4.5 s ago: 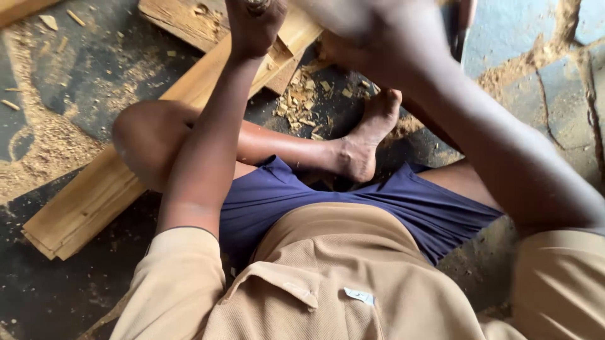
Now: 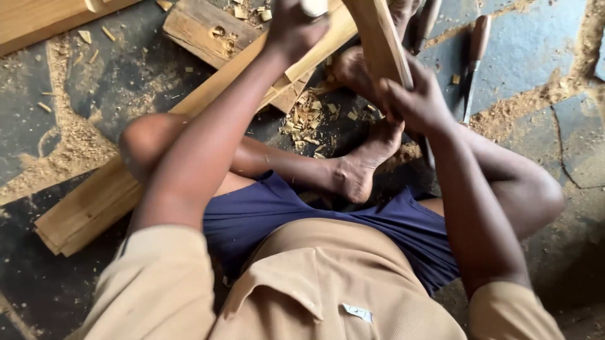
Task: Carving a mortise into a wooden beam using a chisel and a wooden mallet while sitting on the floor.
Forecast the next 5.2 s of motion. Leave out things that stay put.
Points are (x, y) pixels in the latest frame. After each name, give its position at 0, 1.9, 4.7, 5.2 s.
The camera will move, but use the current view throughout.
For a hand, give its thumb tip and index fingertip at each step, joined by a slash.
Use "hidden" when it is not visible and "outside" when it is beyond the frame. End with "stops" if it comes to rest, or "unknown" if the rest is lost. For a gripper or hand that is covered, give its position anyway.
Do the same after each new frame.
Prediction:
wide chisel with wooden handle: (310, 11) hidden (292, 26) (281, 46)
club-shaped wooden mallet: (386, 52) (440, 75) (344, 56) (437, 98)
right hand: (385, 83)/(387, 55) (433, 101)/(427, 106) (338, 84)/(352, 33) (421, 134)/(423, 133)

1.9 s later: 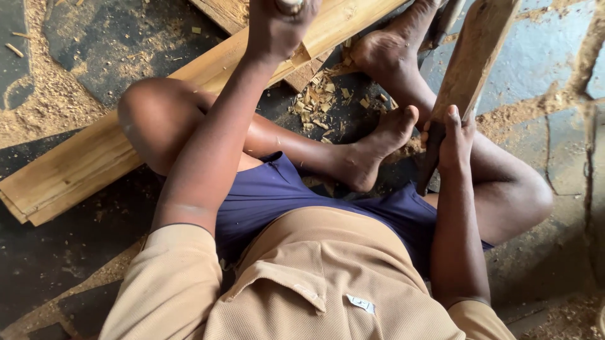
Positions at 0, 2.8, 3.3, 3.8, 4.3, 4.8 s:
wide chisel with wooden handle: hidden (330, 1) (318, 20) (249, 26) (248, 47) (252, 57)
club-shaped wooden mallet: (465, 80) (389, 42) (460, 103) (467, 98) (475, 62) (240, 66)
right hand: (455, 106)/(445, 110) (376, 72)/(402, 20) (438, 136)/(437, 136) (445, 131)/(440, 131) (461, 105)/(452, 88) (280, 98)/(246, 17)

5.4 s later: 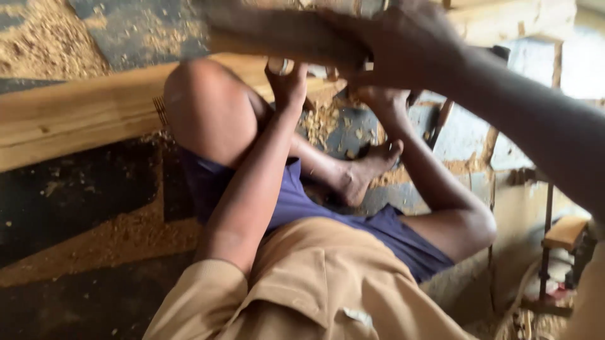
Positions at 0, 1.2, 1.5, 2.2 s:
wide chisel with wooden handle: (280, 68) (324, 18) (337, 21) (349, 19)
club-shaped wooden mallet: (298, 38) (444, 132) (448, 134) (454, 129)
left hand: (303, 47)/(291, 40) (360, 12)/(349, 19) (361, 13)/(346, 24) (380, 16)/(372, 15)
right hand: (355, 81)/(335, 6) (427, 160)/(421, 156) (434, 159)/(420, 160) (439, 157)/(428, 158)

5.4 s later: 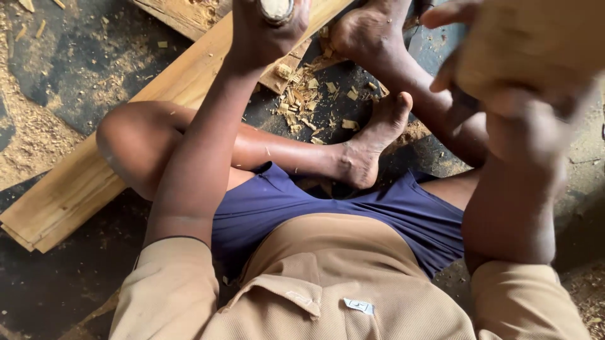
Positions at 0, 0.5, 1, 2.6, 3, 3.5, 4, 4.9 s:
wide chisel with wooden handle: hidden outside hidden hidden outside (250, 8) (239, 1) (235, 10)
club-shaped wooden mallet: (525, 52) (394, 35) (304, 23) (386, 32) (404, 61) (461, 71) (456, 72) (450, 73)

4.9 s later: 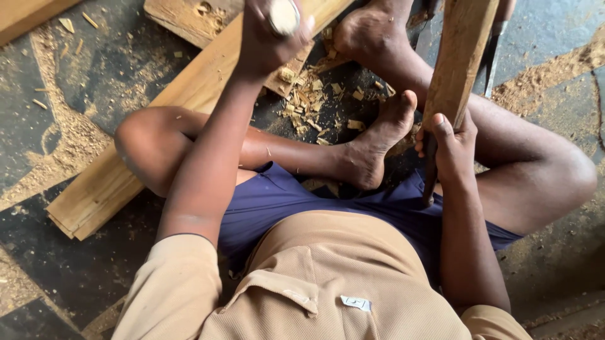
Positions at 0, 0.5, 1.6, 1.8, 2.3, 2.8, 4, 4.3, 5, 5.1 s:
wide chisel with wooden handle: (221, 14) (215, 21) (307, 89) (305, 87) (301, 92) (291, 69) (292, 69) (295, 83) (284, 75) (289, 81)
club-shaped wooden mallet: (457, 71) (464, 72) (479, 64) (501, 75) (373, 128) (352, 126) (396, 100) (449, 91) (339, 132) (348, 167)
right hand: (438, 112)/(436, 110) (441, 112)/(438, 112) (446, 123)/(440, 113) (435, 153)/(436, 123) (361, 167)/(387, 123) (355, 167)/(380, 128) (376, 149)/(403, 104) (395, 150)/(425, 114) (375, 158)/(374, 113) (378, 168)/(374, 132)

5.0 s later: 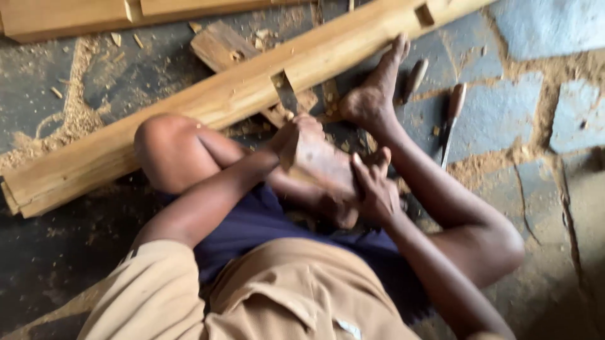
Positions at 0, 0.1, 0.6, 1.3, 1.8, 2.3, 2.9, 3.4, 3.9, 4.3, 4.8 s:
wide chisel with wooden handle: (293, 109) (298, 113) (293, 105) (294, 101) (294, 95) (310, 90) (309, 83) (295, 74) (305, 96) (318, 87) (297, 78)
club-shaped wooden mallet: (326, 168) (330, 199) (322, 169) (331, 192) (328, 153) (406, 117) (418, 91) (326, 129) (330, 154) (341, 159) (336, 135)
left hand: (318, 145)/(316, 139) (318, 145)/(315, 136) (318, 141)/(311, 131) (317, 132)/(311, 127) (317, 129)/(318, 120) (332, 109)/(328, 109) (340, 97)/(324, 102) (323, 103)/(312, 107) (327, 111)/(325, 110) (338, 123)/(341, 106) (305, 139)/(325, 98)
right hand: (353, 197)/(360, 156) (356, 205)/(359, 170) (346, 198)/(355, 159) (349, 186)/(357, 157) (341, 187)/(359, 142) (377, 167)/(407, 129) (388, 146)/(408, 112) (361, 114)/(356, 74) (367, 23)/outside (369, 156)/(366, 125) (372, 139)/(361, 115)

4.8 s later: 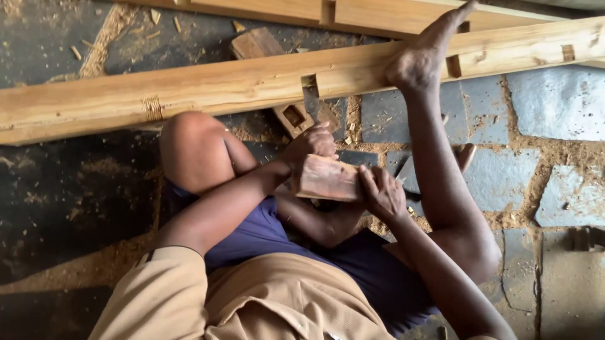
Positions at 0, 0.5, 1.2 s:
club-shaped wooden mallet: (336, 180) (335, 220) (346, 183)
left hand: (309, 179)/(336, 145) (332, 160)/(333, 146) (341, 149)/(337, 140)
right hand: (368, 193)/(364, 169) (360, 192)/(361, 175) (355, 190)/(384, 174)

